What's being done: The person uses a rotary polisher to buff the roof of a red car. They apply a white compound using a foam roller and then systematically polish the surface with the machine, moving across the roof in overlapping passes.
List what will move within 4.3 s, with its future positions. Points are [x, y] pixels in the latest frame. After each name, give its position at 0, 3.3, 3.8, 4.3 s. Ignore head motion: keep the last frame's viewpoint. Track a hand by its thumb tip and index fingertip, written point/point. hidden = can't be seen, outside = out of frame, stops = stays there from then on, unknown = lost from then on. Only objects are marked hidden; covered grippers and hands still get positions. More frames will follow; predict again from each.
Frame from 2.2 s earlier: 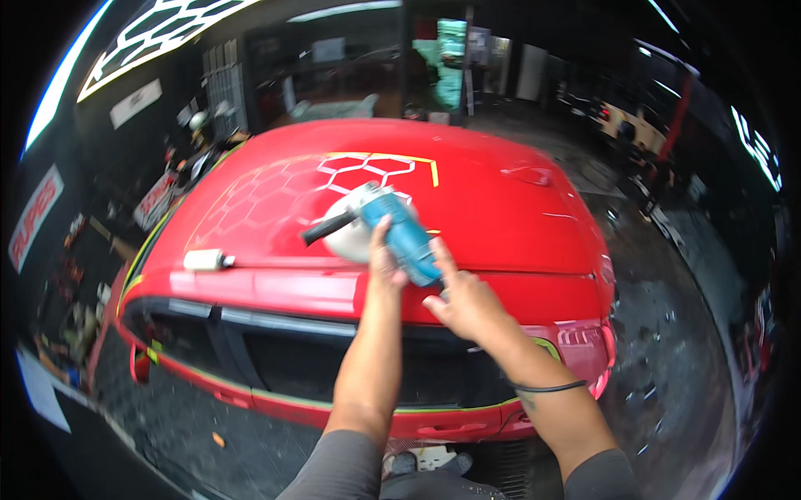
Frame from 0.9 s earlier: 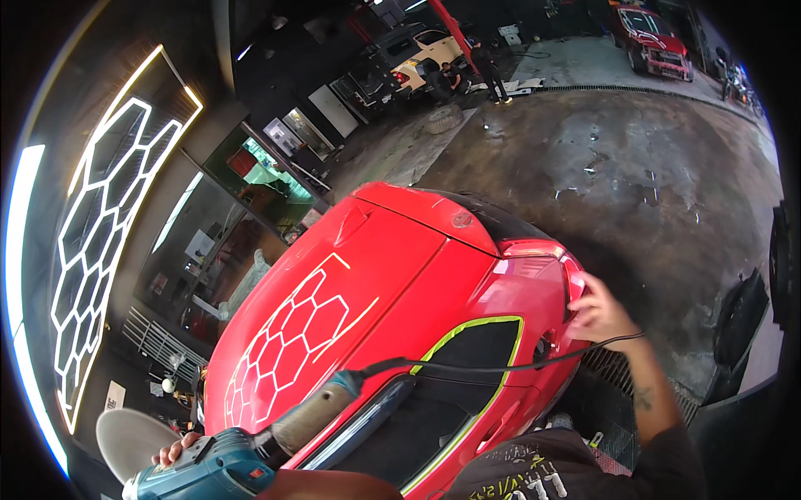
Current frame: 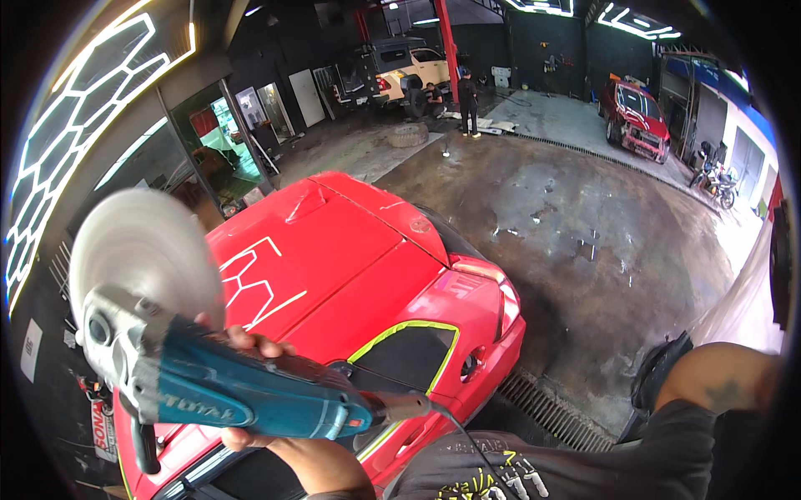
left hand: [231, 443]/[204, 317] outside outside outside

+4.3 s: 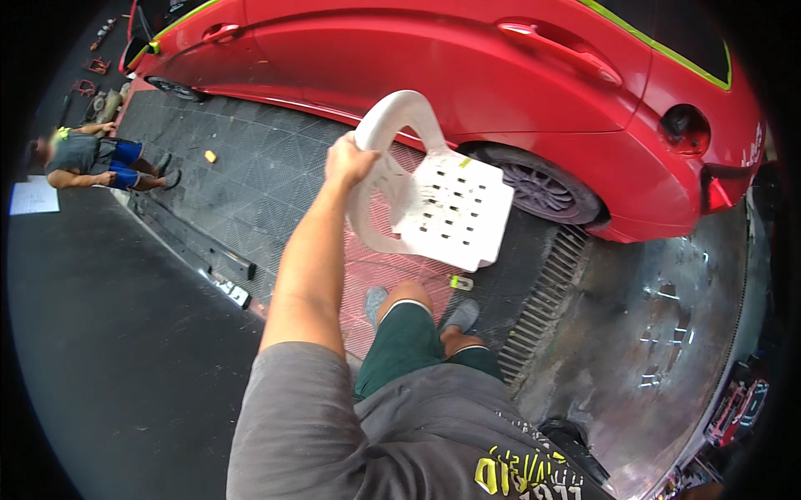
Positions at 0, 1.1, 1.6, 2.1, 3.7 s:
white plastic chair: [425, 194] [242, 143] [221, 122] [228, 124] [156, 4]
left hand: [377, 154]/[365, 142] [198, 131]/[195, 126] [192, 108]/[191, 104] [193, 112]/[185, 103] outside

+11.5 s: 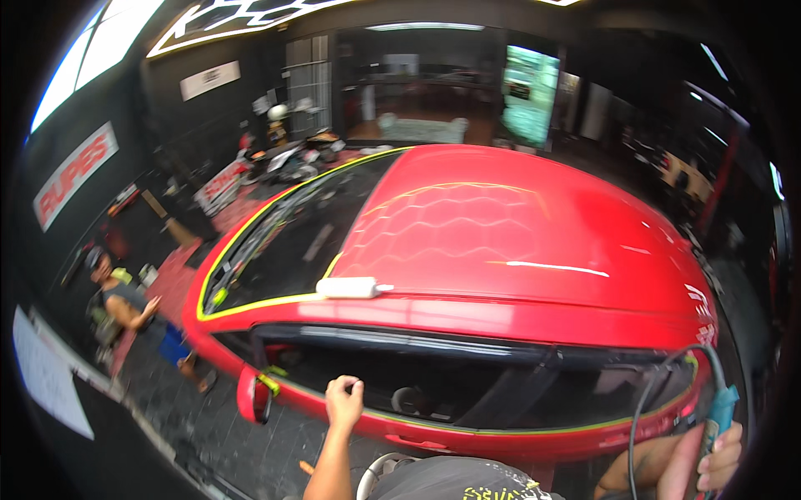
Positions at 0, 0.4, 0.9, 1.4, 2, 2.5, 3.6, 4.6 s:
teal rotary polisher with wool pad: [718, 427] [701, 490] outside hidden [618, 331] [488, 332] [596, 348] [509, 388]
left hand: [358, 384]/[355, 384] [407, 364]/[402, 389] [602, 426]/[608, 432] unknown

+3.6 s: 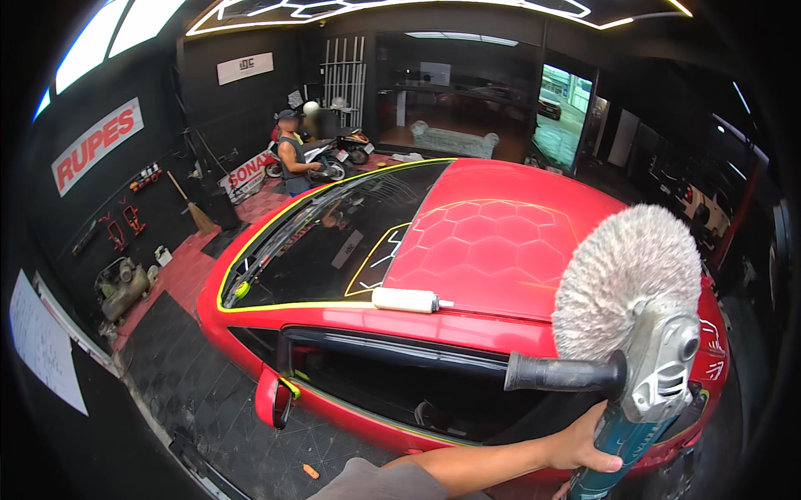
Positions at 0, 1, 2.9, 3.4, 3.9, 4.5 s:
teal rotary polisher with wool pad: [647, 381] [570, 414] [658, 352] [675, 329] [664, 321] [584, 305]
left hand: [613, 469]/[632, 409] [575, 480]/[600, 431] [661, 360]/[660, 372] [682, 323]/[679, 332] [673, 314]/[670, 324] [568, 294]/[589, 307]
right hand: outside/[578, 477] outside/[568, 475] [648, 423]/[622, 437] [682, 367]/[661, 393] [679, 358]/[658, 383] [592, 355]/[579, 378]

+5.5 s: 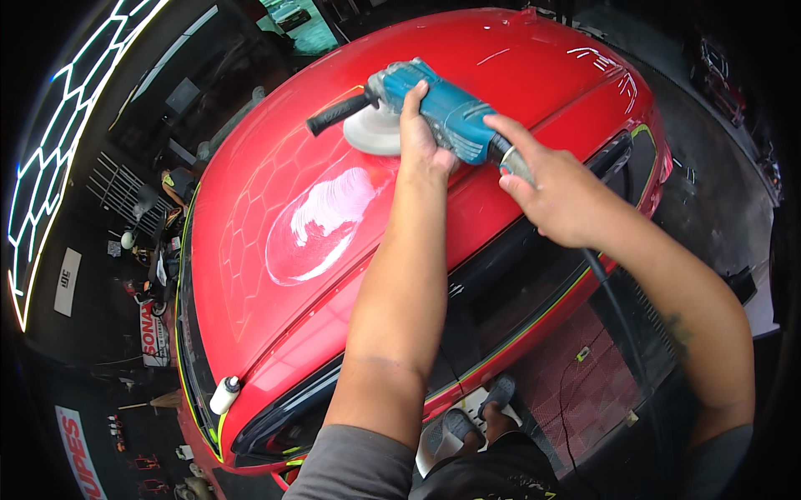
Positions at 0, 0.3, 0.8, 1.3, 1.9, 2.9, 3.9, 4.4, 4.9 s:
teal rotary polisher with wool pad: [425, 106] [393, 127] [346, 203] [257, 295] [450, 181] [297, 297] [272, 308] [361, 232] [484, 136]
left hand: [421, 81]/[439, 82] [383, 103]/[403, 101] [306, 191]/[352, 170] [227, 299]/[267, 266] [421, 150]/[462, 154] [274, 307]/[325, 279] [261, 341]/[305, 294] [341, 264]/[392, 239] [471, 120]/[505, 133]
right hand: [511, 177]/[501, 123] [478, 205]/[465, 146] [434, 317]/[402, 239] [328, 388]/[290, 333] [491, 319]/[514, 230] [368, 426]/[368, 342] [360, 425]/[350, 362] [404, 390]/[426, 315] [532, 288]/[545, 185]

